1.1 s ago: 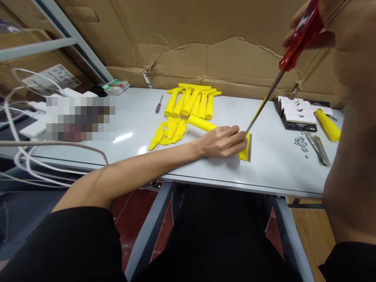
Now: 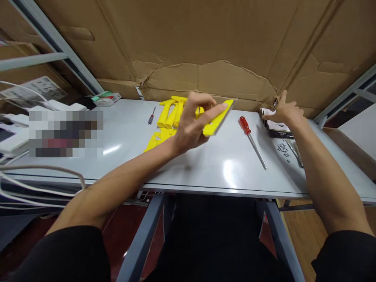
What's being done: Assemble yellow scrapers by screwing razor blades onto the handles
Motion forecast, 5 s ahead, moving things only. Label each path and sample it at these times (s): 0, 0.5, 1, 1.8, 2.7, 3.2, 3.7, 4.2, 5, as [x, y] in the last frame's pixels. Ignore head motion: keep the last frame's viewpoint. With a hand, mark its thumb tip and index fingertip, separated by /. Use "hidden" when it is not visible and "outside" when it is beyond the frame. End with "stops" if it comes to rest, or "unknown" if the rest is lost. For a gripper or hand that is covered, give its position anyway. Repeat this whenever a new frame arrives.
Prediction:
yellow scraper with razor blade: [209, 121] [199, 97] [223, 110] [228, 119] [215, 105] [219, 107] [218, 110] [220, 109] [221, 106]
black and white packaging card: [277, 123] [278, 118] [275, 107] [273, 106] [256, 108] [251, 120] [249, 120] [247, 107] [249, 109]
left hand: [220, 123]/[229, 107] [196, 84]/[191, 93] [207, 108]/[206, 109] [212, 119]/[208, 120] [200, 107]/[195, 107] [201, 107]/[194, 108] [201, 109]/[194, 110] [201, 110]/[194, 110] [202, 105]/[199, 106]
right hand: [262, 117]/[286, 96] [269, 131]/[293, 101] [287, 95]/[269, 95] [293, 86]/[279, 99] [270, 98]/[265, 99] [257, 112]/[257, 112] [259, 122]/[254, 115] [255, 108]/[253, 99] [254, 108]/[258, 94]

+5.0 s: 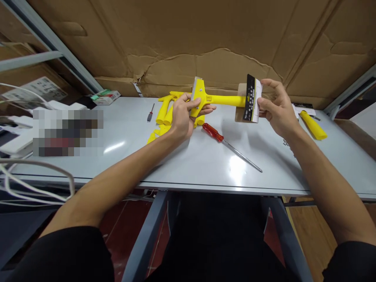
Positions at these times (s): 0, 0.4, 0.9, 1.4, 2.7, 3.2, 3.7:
yellow scraper with razor blade: [221, 99] [224, 99] [230, 109] [245, 119] [324, 111] [319, 117] [313, 122]
black and white packaging card: [250, 99] [253, 95] [241, 114] [231, 118] [317, 105] [310, 107] [302, 108]
left hand: [201, 99]/[197, 101] [205, 98]/[198, 99] [218, 108]/[208, 105] [223, 106]/[224, 118] [211, 114]/[211, 107] [212, 116]/[213, 109] [212, 116]/[214, 111]
right hand: [256, 100]/[261, 84] [254, 106]/[250, 95] [244, 120]/[247, 87] unknown

